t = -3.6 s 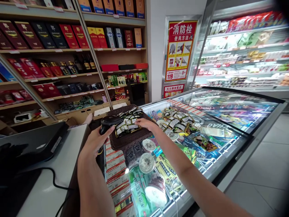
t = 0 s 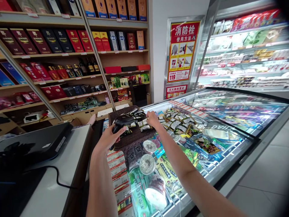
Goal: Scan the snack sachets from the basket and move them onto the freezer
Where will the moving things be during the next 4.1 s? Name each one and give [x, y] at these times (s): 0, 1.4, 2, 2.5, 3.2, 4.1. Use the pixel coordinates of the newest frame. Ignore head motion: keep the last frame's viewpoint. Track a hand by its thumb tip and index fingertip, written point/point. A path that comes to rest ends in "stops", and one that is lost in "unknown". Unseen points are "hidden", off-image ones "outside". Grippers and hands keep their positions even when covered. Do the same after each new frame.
black handheld barcode scanner: [121, 122] [126, 120] [110, 123] [110, 123] [136, 118] [108, 122]
black-gold snack sachet strip: [144, 125] [170, 115] hidden hidden hidden hidden
black-gold snack sachet strip: hidden hidden [122, 129] [125, 128] [151, 115] [165, 119]
left hand: [127, 128]/[123, 132] [132, 127]/[126, 131] [116, 128]/[112, 133] [116, 127]/[112, 132] [142, 124]/[137, 128] [116, 125]/[110, 131]
right hand: [149, 120]/[146, 118] [176, 111]/[175, 109] [129, 124]/[129, 125] [131, 125]/[130, 126] [157, 112]/[154, 111] [169, 111]/[169, 110]

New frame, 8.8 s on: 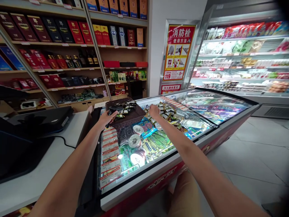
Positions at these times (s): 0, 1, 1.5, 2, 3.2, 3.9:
black handheld barcode scanner: [114, 110] [108, 112] [133, 107] [132, 107] [107, 109] [111, 109]
black-gold snack sachet strip: hidden hidden [147, 109] [156, 114] hidden hidden
left hand: [119, 112]/[115, 115] [113, 114]/[109, 118] [139, 110]/[134, 113] [137, 110]/[132, 113] [111, 111]/[107, 116] [115, 111]/[112, 115]

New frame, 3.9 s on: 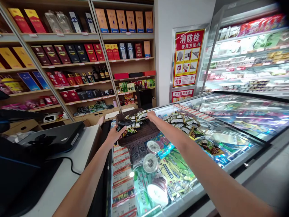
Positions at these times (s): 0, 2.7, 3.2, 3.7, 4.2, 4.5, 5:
black handheld barcode scanner: [123, 124] [132, 123] [160, 121] [146, 122] [126, 124] [115, 125] [120, 127]
black-gold snack sachet strip: hidden [146, 120] [170, 123] hidden hidden hidden hidden
black-gold snack sachet strip: hidden hidden hidden hidden [140, 119] [132, 120] [137, 119]
left hand: [128, 126]/[124, 131] [139, 126]/[133, 129] [166, 127]/[158, 129] [152, 127]/[145, 130] unknown
right hand: [146, 114]/[147, 112] [150, 116]/[151, 115] [175, 120]/[175, 119] unknown

